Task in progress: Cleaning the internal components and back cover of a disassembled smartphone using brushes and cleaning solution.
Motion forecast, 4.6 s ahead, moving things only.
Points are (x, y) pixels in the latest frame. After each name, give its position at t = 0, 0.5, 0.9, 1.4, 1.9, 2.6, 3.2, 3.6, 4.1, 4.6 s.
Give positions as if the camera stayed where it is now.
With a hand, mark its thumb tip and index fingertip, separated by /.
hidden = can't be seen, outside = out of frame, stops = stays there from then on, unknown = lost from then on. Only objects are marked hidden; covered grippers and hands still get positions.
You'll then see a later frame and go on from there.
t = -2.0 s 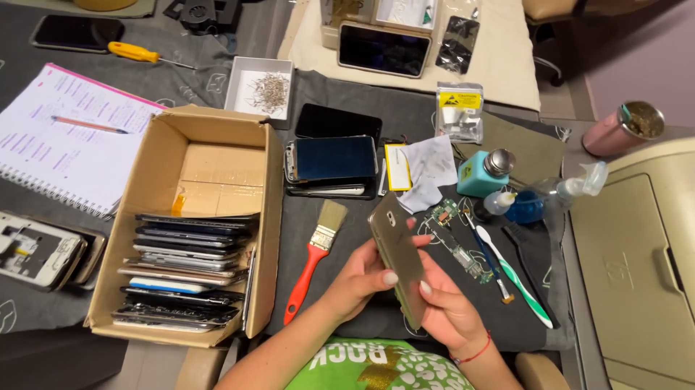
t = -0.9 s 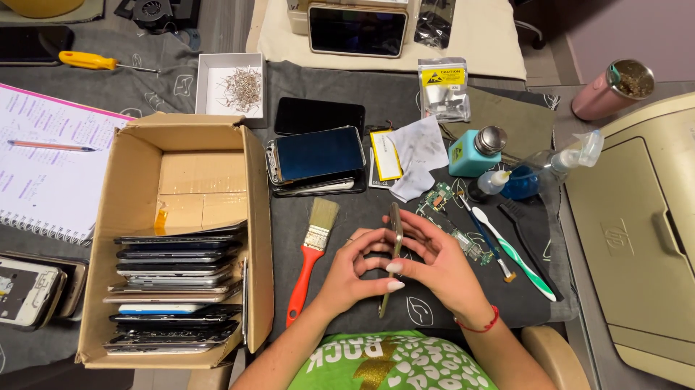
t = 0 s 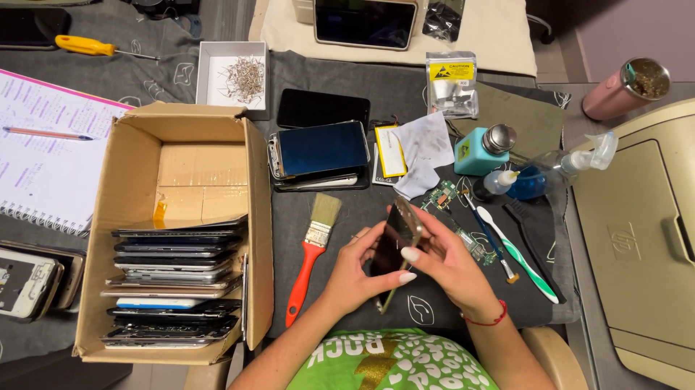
gold smartphone body: (394, 252) (407, 255) (405, 251) (400, 267) (399, 265) (400, 297) (404, 314) (407, 303) (402, 290) (398, 278)
gold phone back cover: hidden hidden hidden hidden hidden (404, 299) (408, 315) (411, 305) (413, 296) (412, 287)
left hand: (414, 282)/(390, 224) (420, 271)/(394, 223) (425, 287)/(383, 202) (421, 286)/(402, 211) (422, 290)/(393, 210) (416, 279)/(409, 301) (427, 289)/(445, 288) (417, 281)/(424, 312) (414, 277)/(436, 277) (402, 264)/(437, 266)
right hand: (404, 253)/(404, 206) (424, 231)/(416, 223) (451, 223)/(437, 191) (428, 251)/(426, 220) (429, 257)/(429, 230) (441, 256)/(445, 255) (434, 271)/(439, 262) (436, 273)/(437, 267) (444, 268)/(449, 277) (451, 251)/(436, 255)

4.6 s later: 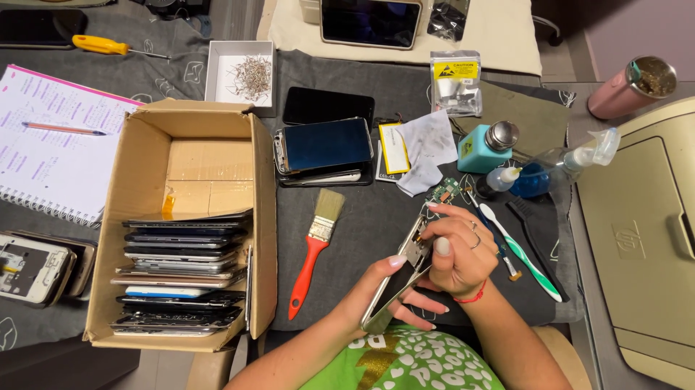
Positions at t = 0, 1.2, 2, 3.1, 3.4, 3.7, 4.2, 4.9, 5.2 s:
gold smartphone body: (396, 271) (392, 277) (384, 258) (369, 266) (367, 259) (363, 255) stops
gold phone back cover: (410, 280) (397, 284) hidden (460, 251) (434, 240) (421, 255) (417, 258) (426, 257) (426, 257)
left hand: (401, 257)/(437, 261) (402, 268)/(420, 246) (380, 240)/(410, 254) (380, 249)/(371, 237) (373, 244)/(355, 226) (366, 240)/(339, 206) (380, 266)/(353, 224) (379, 305)/(360, 251) (379, 304)/(360, 255)
right hand: (448, 242)/(434, 248) (397, 266)/(405, 265) (343, 354)/(385, 326) (510, 233)/(486, 258) (479, 220)/(465, 245) (472, 248)/(454, 275) (386, 313)/(400, 243) (405, 292)/(415, 244) (408, 287)/(418, 244)

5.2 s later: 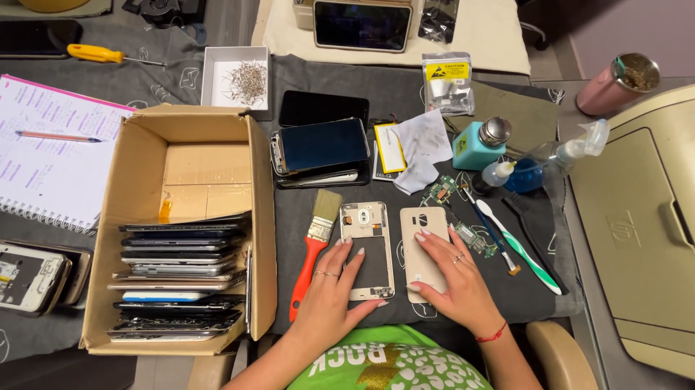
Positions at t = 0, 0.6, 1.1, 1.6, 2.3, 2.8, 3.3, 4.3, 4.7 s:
green and white toothbrush: (518, 247) (518, 247) (518, 247) (518, 247) (518, 247) (515, 243) (513, 244) (459, 248) (424, 235)
left hand: (382, 301)/(362, 252) (380, 301)/(365, 263) (381, 301)/(366, 262) (381, 300)/(369, 260) (381, 299)/(373, 262) (380, 299)/(374, 263) (380, 299)/(373, 264) (381, 297)/(359, 256) (383, 296)/(373, 256)
right hand: (410, 283)/(419, 240) (424, 272)/(431, 238) (429, 271)/(433, 238) (483, 261)/(469, 250) (502, 241)/(502, 236) (503, 235)/(507, 225) (491, 221)/(500, 216) (449, 249)/(452, 233) (420, 236)/(407, 209)

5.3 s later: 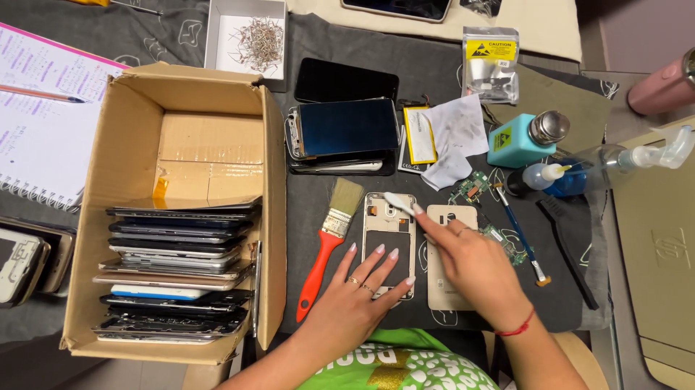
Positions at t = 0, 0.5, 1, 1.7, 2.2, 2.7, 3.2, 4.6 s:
gold phone back cover: (450, 258) (450, 258) (450, 258) (451, 256) (498, 243) stops
green and white toothbrush: (429, 224) (400, 233) (421, 225) (427, 257) (448, 256) (436, 225) stops
right hand: (437, 243)/(421, 214) (412, 252)/(391, 222) (428, 246)/(412, 216) (430, 271)/(425, 238) (444, 270)/(444, 234) (441, 249)/(431, 212) stops

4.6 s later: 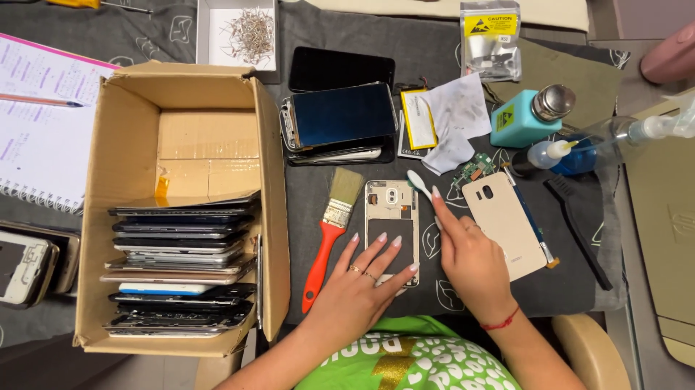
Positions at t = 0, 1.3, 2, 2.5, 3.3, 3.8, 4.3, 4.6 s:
green and white toothbrush: (439, 208) (404, 247) (425, 229) (590, 188) (461, 233) (460, 231) (471, 226) (559, 205)
small needle-tip squeeze bottle: (541, 157) (541, 157) (541, 157) (539, 158) (437, 238) (439, 239) (448, 229) (530, 188)
right hand: (445, 232)/(435, 196) (422, 269)/(401, 239) (440, 253)/(421, 221) (538, 168)/(580, 162) (440, 252)/(432, 225) (438, 248)/(434, 229) (452, 245)/(449, 220) (513, 198)/(539, 185)

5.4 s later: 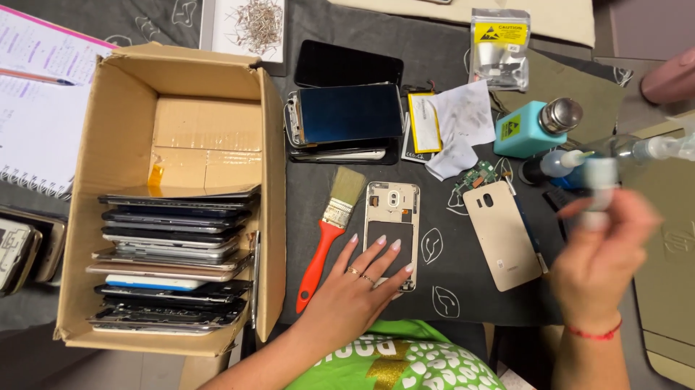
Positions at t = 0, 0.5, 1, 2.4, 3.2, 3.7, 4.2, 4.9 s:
green and white toothbrush: (595, 214) (412, 221) (419, 224) (438, 256) (449, 272) stops
small needle-tip squeeze bottle: (549, 166) (549, 166) (549, 166) (549, 166) (549, 164) (532, 192) (446, 230) (446, 231)
right hand: (595, 215)/(608, 197) (440, 244)/(405, 208) (443, 250)/(415, 212) (445, 265)/(426, 234) (545, 165)/(573, 182) (515, 192)/(547, 179) (433, 247)/(435, 213) (431, 247)/(434, 214)

